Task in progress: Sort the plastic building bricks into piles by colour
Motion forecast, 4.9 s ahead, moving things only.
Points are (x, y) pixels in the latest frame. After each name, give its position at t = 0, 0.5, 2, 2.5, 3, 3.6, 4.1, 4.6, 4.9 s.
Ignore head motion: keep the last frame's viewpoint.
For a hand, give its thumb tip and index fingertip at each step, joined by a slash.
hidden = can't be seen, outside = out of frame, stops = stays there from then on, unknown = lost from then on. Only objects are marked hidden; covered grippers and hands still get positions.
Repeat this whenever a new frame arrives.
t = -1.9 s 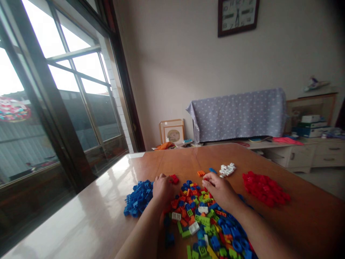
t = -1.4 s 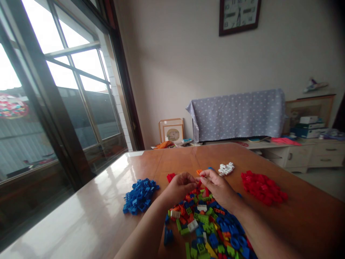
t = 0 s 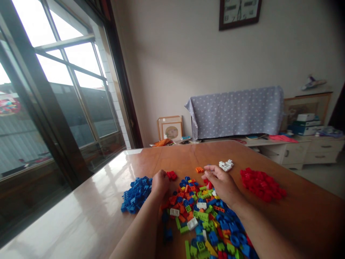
small red brick: hidden hidden (181, 170) (165, 172) (167, 173) (166, 174) (168, 173) stops
left hand: (166, 177)/(168, 178) (165, 177)/(167, 177) (179, 176)/(180, 178) (165, 175)/(164, 174) (166, 177)/(166, 176) (165, 177)/(165, 177) (167, 177)/(167, 176) stops
right hand: (206, 171)/(205, 170) (207, 171)/(205, 170) (204, 173)/(203, 169) (203, 174)/(202, 173) (203, 175)/(201, 173) stops

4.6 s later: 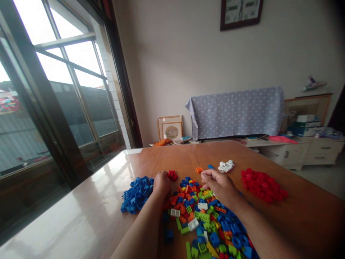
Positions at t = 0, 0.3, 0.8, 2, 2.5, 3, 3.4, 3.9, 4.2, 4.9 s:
small orange brick: hidden hidden hidden hidden hidden hidden (192, 182) (198, 183) (223, 162) (216, 162)
left hand: (166, 178)/(169, 177) (167, 179)/(170, 177) (173, 180)/(175, 180) (185, 188)/(188, 183) (187, 193)/(190, 192) (185, 193)/(189, 191) (192, 186)/(194, 183) (200, 183)/(196, 182) (185, 166)/(184, 168) (169, 168)/(169, 172)
right hand: (204, 175)/(201, 175) (204, 176)/(201, 176) (205, 175)/(202, 176) (209, 173)/(207, 177) (216, 168)/(215, 172) (213, 171)/(212, 175) (208, 181)/(205, 180) (200, 185)/(199, 184) (225, 163)/(223, 163) (219, 164)/(219, 163)

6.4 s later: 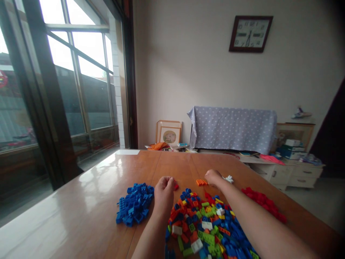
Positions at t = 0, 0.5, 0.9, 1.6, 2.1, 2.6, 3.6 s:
left hand: (175, 178)/(174, 184) (174, 178)/(174, 183) (173, 178)/(173, 183) (181, 193)/(183, 192) (183, 196)/(185, 195) (180, 195)/(183, 193) (178, 204)/(182, 198)
right hand: (204, 177)/(205, 174) (196, 182)/(200, 184) (186, 188)/(186, 185) (189, 205)/(184, 207) (261, 202)/(252, 201) (229, 181)/(225, 181) (228, 190)/(223, 190)

